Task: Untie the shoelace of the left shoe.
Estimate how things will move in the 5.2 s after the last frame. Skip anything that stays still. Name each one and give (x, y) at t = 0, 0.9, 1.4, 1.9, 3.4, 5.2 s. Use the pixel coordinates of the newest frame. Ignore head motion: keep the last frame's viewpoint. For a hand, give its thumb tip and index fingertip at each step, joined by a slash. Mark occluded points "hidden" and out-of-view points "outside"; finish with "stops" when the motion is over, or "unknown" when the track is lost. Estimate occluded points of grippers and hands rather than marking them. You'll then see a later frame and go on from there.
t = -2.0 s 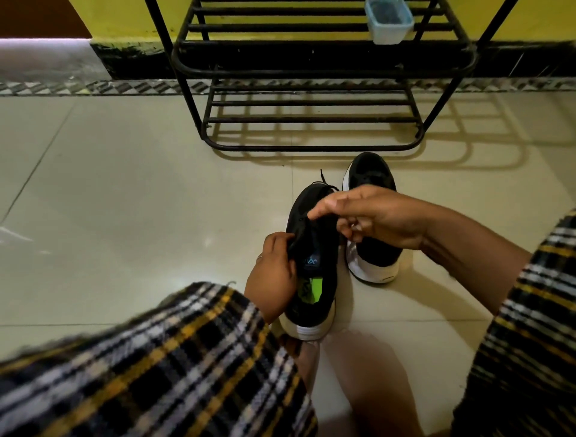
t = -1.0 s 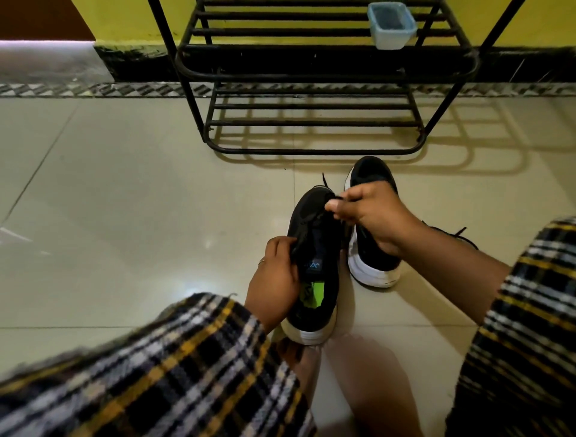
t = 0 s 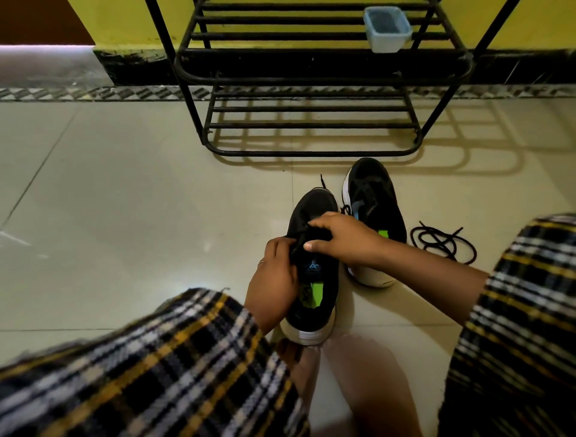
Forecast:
black sneaker with white sole: (313, 267) (312, 265) (313, 265) (313, 265) (315, 265) (315, 235)
black shoelace: (317, 227) (356, 166) (345, 238) (374, 153) (351, 227) (455, 241)
left hand: (291, 261)/(293, 241) (290, 258)/(293, 241) (291, 259)/(293, 240) (291, 257)/(295, 240) (294, 257)/(296, 239) (301, 227)/(296, 207)
right hand: (302, 243)/(306, 218) (360, 163)/(345, 150) (332, 255)/(341, 255) (390, 135)/(380, 146) (335, 222)/(345, 203) (456, 221)/(441, 197)

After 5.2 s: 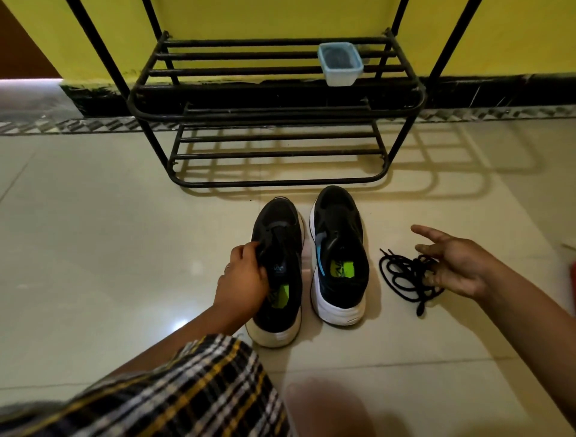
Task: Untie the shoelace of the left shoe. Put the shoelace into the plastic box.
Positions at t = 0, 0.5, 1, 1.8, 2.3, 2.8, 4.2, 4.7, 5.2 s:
black sneaker with white sole: (277, 271) (276, 270) (271, 273) (280, 249) (281, 243) stops
black sneaker with white sole: (338, 256) (338, 256) (336, 257) (335, 250) (336, 242) stops
small white plastic box: (340, 68) (340, 68) (340, 68) (340, 68) (340, 68) (340, 66) (241, 284) (263, 275) (269, 323)
translucent blue plastic lid: (340, 57) (340, 57) (340, 57) (340, 57) (340, 57) (340, 57) (240, 286) (266, 277) (272, 328)
left hand: (261, 263)/(257, 241) (272, 285)/(259, 249) (270, 315)/(264, 270) (269, 278)/(272, 265) (308, 68)/(308, 52) (320, 83)/(338, 61) (223, 247)/(256, 262) unknown
right hand: (418, 253)/(403, 227) (413, 258)/(397, 242) (333, 259)/(344, 225) (345, 239)/(345, 211) (361, 60)/(366, 75) (355, 54)/(354, 63) (221, 329)/(232, 240) (281, 423)/(285, 409) (248, 378)/(256, 314)

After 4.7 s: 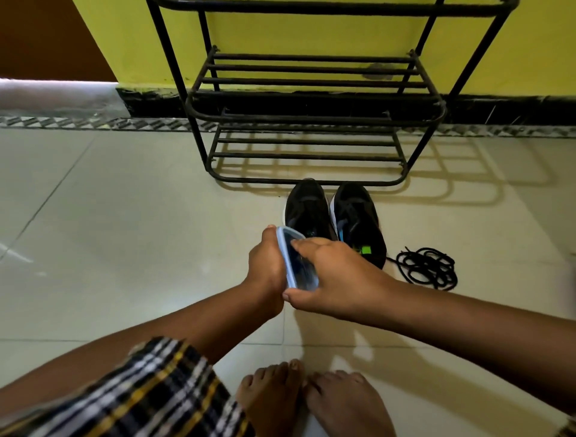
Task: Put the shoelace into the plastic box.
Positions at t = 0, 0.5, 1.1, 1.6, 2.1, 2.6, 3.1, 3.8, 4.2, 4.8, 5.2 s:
black shoelace: (428, 267) (428, 267) (428, 267) (428, 267) (428, 267) (428, 267) (428, 267) (428, 267) (421, 268) (404, 284) (366, 302)
black shoelace: (424, 269) (424, 269) (424, 269) (424, 269) (424, 269) (424, 269) (424, 269) (424, 269) (416, 272) (399, 284) (374, 317)
small white plastic box: (292, 260) (301, 297) (293, 314) (287, 317) (296, 328) (300, 332) (308, 335) (324, 307) stops
translucent blue plastic lid: (298, 259) (310, 294) (306, 297) (338, 273) (360, 330) (364, 335) (375, 307) stops
bundle of black shoelaces: hidden hidden (295, 307) (284, 312) (293, 329) (299, 333) (313, 341) (250, 282) (261, 280) (246, 285) (246, 285)
right hand: (306, 386)/(307, 380) (291, 328)/(294, 283) (304, 336)/(290, 301) (355, 270)/(347, 274) (370, 316)/(383, 335) (365, 313)/(392, 329) (326, 329)/(337, 342) (343, 308)/(353, 320) (408, 259)/(417, 256) (431, 312)/(427, 303) (362, 302)/(368, 304)

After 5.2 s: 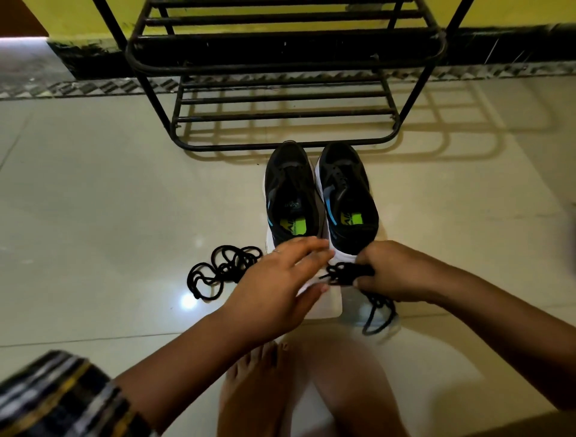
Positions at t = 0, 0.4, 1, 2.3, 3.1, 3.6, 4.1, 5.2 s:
black shoelace: (358, 275) (316, 261) (293, 265) (322, 295) (317, 315) (311, 324) (310, 325) (305, 318)
black shoelace: (367, 290) (321, 279) (298, 269) (322, 297) (318, 319) (310, 327) (309, 328) (304, 321)
small white plastic box: (317, 300) (317, 300) (317, 300) (310, 295) (306, 313) (307, 319) (303, 319) (298, 316)
translucent blue plastic lid: (370, 306) (370, 306) (370, 306) (370, 306) (370, 306) (370, 306) (370, 306) (361, 288)
left hand: (327, 282)/(332, 248) (302, 251)/(315, 253) (269, 237)/(285, 235) (312, 306)/(325, 262) (315, 331)/(327, 306) (303, 326)/(311, 314) (285, 342)/(314, 320) (281, 357)/(302, 331)
right hand: (353, 278)/(360, 279) (307, 254)/(313, 270) (287, 281)/(298, 247) (336, 286)/(329, 285) (338, 336)/(324, 321) (339, 347)/(323, 345) (333, 328)/(307, 323) (379, 283)/(368, 277)

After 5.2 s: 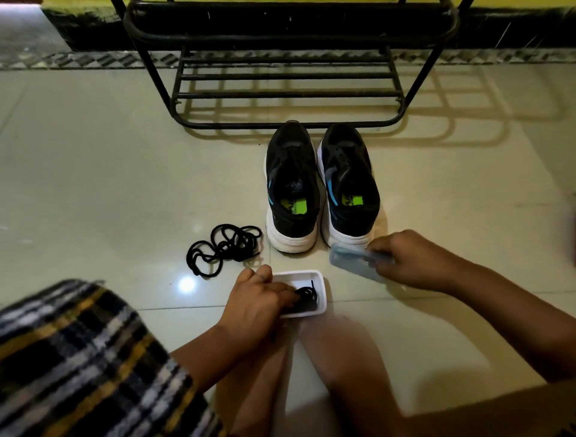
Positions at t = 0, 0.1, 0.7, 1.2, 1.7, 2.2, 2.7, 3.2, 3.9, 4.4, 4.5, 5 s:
small white plastic box: (296, 294) (296, 293) (295, 294) (299, 297) (302, 297) (303, 298) (303, 299) (302, 301) (366, 7) outside outside outside
translucent blue plastic lid: (362, 261) (357, 257) (312, 288) (303, 289) (301, 295) (302, 296) (301, 295) (302, 297) outside outside outside outside
left hand: (278, 334)/(299, 309) (281, 330)/(300, 304) (269, 278)/(265, 265) (272, 285)/(273, 281) (276, 286)/(281, 270) (283, 303)/(290, 259) (279, 319)/(290, 258) (286, 315)/(294, 260) (343, 3)/outside outside outside outside
right hand: (377, 264)/(367, 259) (377, 250)/(366, 251) (329, 276)/(327, 261) (317, 317)/(313, 255) (318, 317)/(306, 255) (322, 319)/(305, 259) (331, 306)/(306, 257) (321, 299)/(305, 270) (391, 26)/(387, 29) outside outside outside

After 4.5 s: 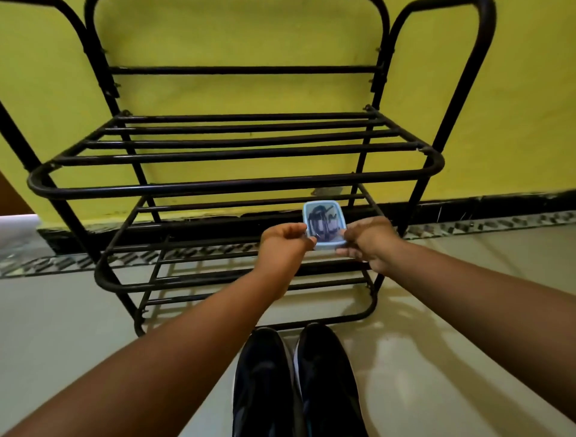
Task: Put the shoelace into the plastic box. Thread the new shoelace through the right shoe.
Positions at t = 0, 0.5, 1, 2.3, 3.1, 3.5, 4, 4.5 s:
left hand: (313, 241)/(311, 228) (325, 232)/(314, 216) (325, 242)/(315, 216) outside outside outside outside outside
right hand: (341, 233)/(339, 232) (339, 221)/(335, 223) (344, 223)/(341, 226) outside outside (353, 401)/(337, 400) outside outside

